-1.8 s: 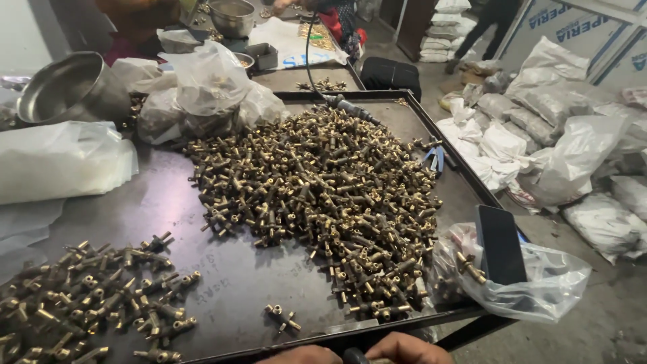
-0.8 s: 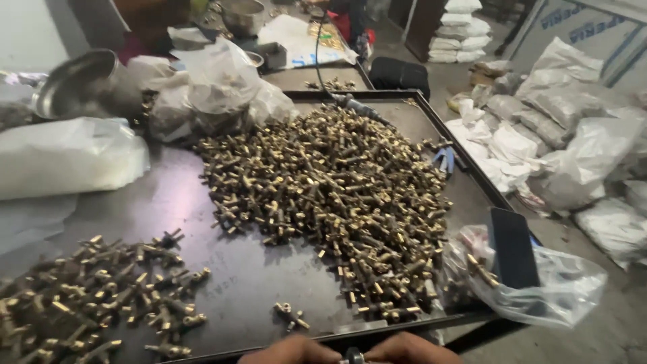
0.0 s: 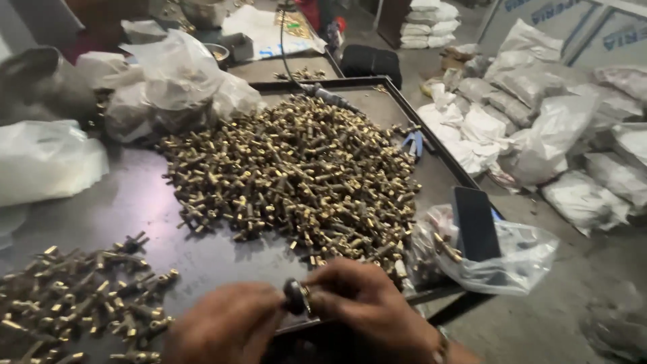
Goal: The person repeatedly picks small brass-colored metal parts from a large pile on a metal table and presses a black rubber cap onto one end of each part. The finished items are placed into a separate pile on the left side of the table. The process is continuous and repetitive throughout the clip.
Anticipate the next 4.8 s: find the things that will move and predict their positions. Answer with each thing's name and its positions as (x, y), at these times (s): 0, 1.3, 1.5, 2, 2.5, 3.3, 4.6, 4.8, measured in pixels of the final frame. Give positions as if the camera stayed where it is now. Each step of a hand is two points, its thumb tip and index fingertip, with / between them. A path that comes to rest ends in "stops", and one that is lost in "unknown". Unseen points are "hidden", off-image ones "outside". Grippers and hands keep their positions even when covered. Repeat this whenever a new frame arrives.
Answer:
black round knob cap: (293, 297) (280, 240) (281, 231) (276, 231) (274, 245) (284, 243) (289, 247) (288, 253)
small brass valve fitting: (309, 294) (300, 233) (297, 229) (295, 227) (290, 237) (303, 242) (310, 246) (302, 248)
left hand: (279, 311)/(276, 295) (268, 234)/(270, 236) (270, 241)/(268, 226) (266, 239)/(261, 226) (260, 244)/(269, 241) (273, 254)/(274, 241) (280, 257)/(279, 240) (273, 252)/(279, 241)
right hand: (316, 307)/(310, 291) (302, 237)/(301, 225) (298, 239)/(297, 225) (293, 232)/(289, 233) (290, 242)/(288, 230) (301, 244)/(297, 248) (308, 249)/(303, 252) (303, 259)/(300, 241)

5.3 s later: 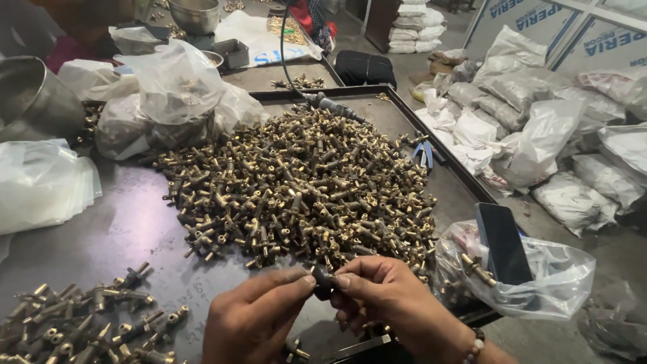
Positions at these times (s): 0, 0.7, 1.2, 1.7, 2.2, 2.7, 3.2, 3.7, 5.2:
black round knob cap: (321, 282) (335, 287) (343, 291) (344, 303) (332, 311) (329, 305) (338, 313) (314, 314) (303, 307)
small brass valve fitting: (340, 281) (352, 281) (362, 284) (366, 299) (360, 310) (351, 305) (357, 305) (350, 314) (337, 303)
left hand: (303, 297)/(309, 281) (320, 299)/(326, 285) (328, 306)/(333, 288) (332, 319)/(334, 297) (317, 316)/(319, 304) (315, 321)/(317, 292) (323, 326)/(326, 313) (297, 308)/(302, 300) (286, 314)/(291, 304)
right hand: (343, 276)/(337, 289) (351, 283)/(342, 289) (360, 284)/(350, 288) (365, 301)/(353, 302) (358, 321)/(351, 311) (352, 318)/(342, 303) (356, 309)/(345, 305) (348, 323)/(342, 302) (337, 320)/(332, 300)

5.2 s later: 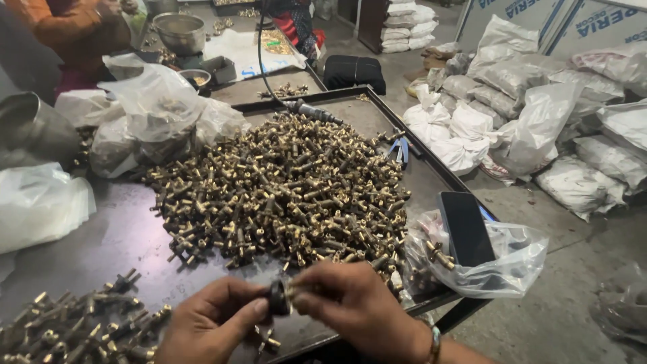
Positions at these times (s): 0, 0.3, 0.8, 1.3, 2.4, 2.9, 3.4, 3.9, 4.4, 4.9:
black round knob cap: (277, 299) (278, 297) (277, 307) (281, 308) (289, 312) (278, 317) (273, 310) (281, 319) (293, 319) (283, 318)
small brass valve fitting: (298, 291) (300, 290) (296, 301) (305, 300) (309, 304) (297, 306) (297, 300) (300, 308) (313, 312) (306, 307)
left hand: (260, 306)/(266, 297) (261, 305)/(266, 293) (259, 308)/(268, 307) (269, 328)/(271, 306) (278, 327)/(273, 313) (263, 322)/(270, 316) (267, 323)/(258, 311) (266, 327)/(268, 320) (281, 327)/(278, 315) (276, 329)/(269, 317)
right hand: (297, 307)/(294, 290) (299, 296)/(292, 292) (293, 309)/(290, 296) (303, 308)/(295, 305) (306, 310)/(298, 309) (296, 317)/(291, 305) (292, 306)/(286, 309) (298, 318)/(290, 310) (308, 322)/(300, 317) (307, 321)/(297, 314)

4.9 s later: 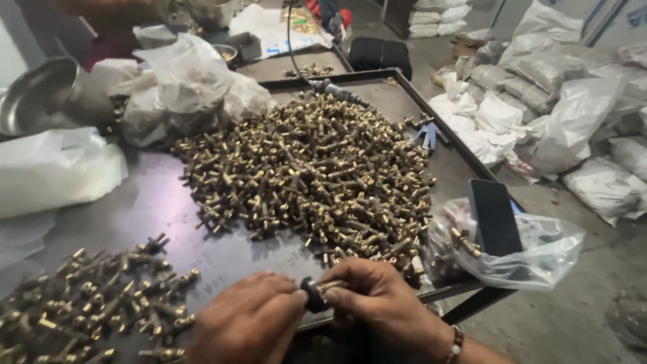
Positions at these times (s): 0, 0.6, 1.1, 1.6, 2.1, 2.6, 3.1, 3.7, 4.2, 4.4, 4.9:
black round knob cap: (311, 294) (311, 301) (302, 306) (311, 301) (320, 302) (313, 310) (326, 302) (313, 310) (315, 318) (316, 322) (327, 308)
small brass valve fitting: (332, 287) (329, 292) (315, 298) (328, 295) (338, 296) (334, 302) (347, 293) (331, 298) (326, 315) (324, 320) (347, 305)
left hand: (304, 305)/(299, 292) (303, 314)/(297, 299) (286, 303)/(293, 301) (296, 316)/(294, 297) (307, 316)/(302, 300) (297, 312)/(300, 300) (312, 315)/(314, 300) (299, 308)/(301, 305) (298, 319)/(299, 316) (299, 313)/(303, 305) (310, 322)/(311, 299)
right hand: (332, 300)/(322, 293) (333, 304)/(324, 298) (327, 314)/(322, 298) (333, 309)/(326, 294) (337, 302)/(327, 295) (334, 314)/(330, 296) (343, 302)/(334, 299) (333, 313)/(329, 298) (338, 323)/(333, 304) (340, 323)/(332, 309) (349, 313)/(339, 297)

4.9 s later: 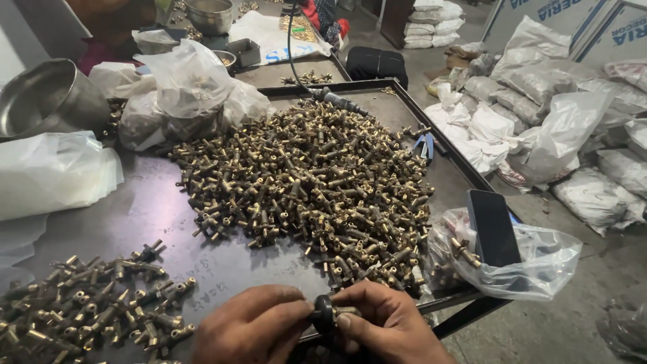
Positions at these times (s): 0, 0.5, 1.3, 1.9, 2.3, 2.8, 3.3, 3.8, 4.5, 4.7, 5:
black round knob cap: (322, 314) (322, 325) (323, 315) (262, 285) (252, 280) (243, 279) (281, 298) (281, 287) (302, 282) (298, 286) (310, 297)
small brass valve fitting: (344, 311) (344, 320) (343, 310) (314, 318) (298, 323) stops
small brass valve fitting: hidden hidden hidden (276, 316) (276, 316) (275, 283) (308, 274) (312, 285) (323, 280) (321, 284) (329, 295)
left hand: (305, 329)/(306, 305) (305, 340)/(308, 320) (304, 326)/(306, 309) (250, 298)/(247, 277) (241, 293)/(239, 278) (233, 295)/(229, 280) (267, 317)/(266, 302) (270, 303)/(268, 287) (290, 297)/(292, 281) (284, 301)/(285, 276) (295, 319)/(299, 297)
right hand: (343, 319)/(334, 303) (341, 327)/(335, 323) (343, 318)/(334, 305) (320, 320)/(316, 308) (272, 308)/(283, 294) (275, 272)/(276, 278) (327, 274)/(310, 264) (324, 278)/(320, 278) (329, 275)/(322, 275) (330, 284)/(320, 276) (331, 300)/(323, 291)

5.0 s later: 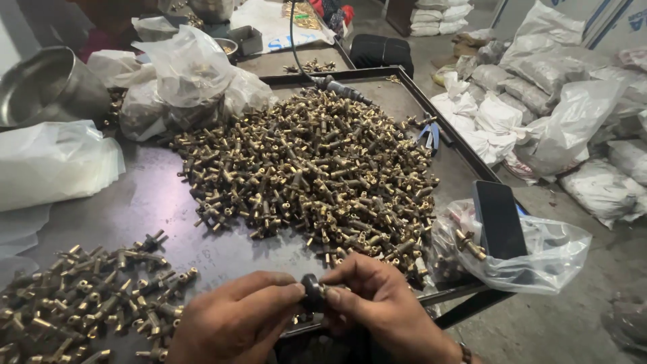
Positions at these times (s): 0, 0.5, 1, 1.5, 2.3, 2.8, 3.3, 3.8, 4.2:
black round knob cap: (311, 292) (318, 294) (318, 296) (312, 301) (305, 294) (306, 300) (285, 279) (294, 275) (294, 281)
small brass valve fitting: (331, 290) (338, 290) (339, 291) (332, 295) (327, 285) (326, 293) (308, 274) (318, 270) (320, 274)
left hand: (296, 314)/(300, 293) (306, 314)/(309, 296) (299, 306)/(306, 297) (296, 297)/(300, 298) (289, 304)/(294, 290) (294, 308)/(291, 293) (271, 288)/(269, 280) (284, 290)/(282, 269) (278, 284)/(282, 281)
right hand: (333, 295)/(325, 285) (340, 289)/(330, 284) (338, 295)/(331, 296) (342, 303)/(334, 292) (326, 295)/(321, 286) (326, 296)/(318, 295) (305, 280)/(303, 270) (314, 271)/(305, 270) (318, 278)/(312, 273)

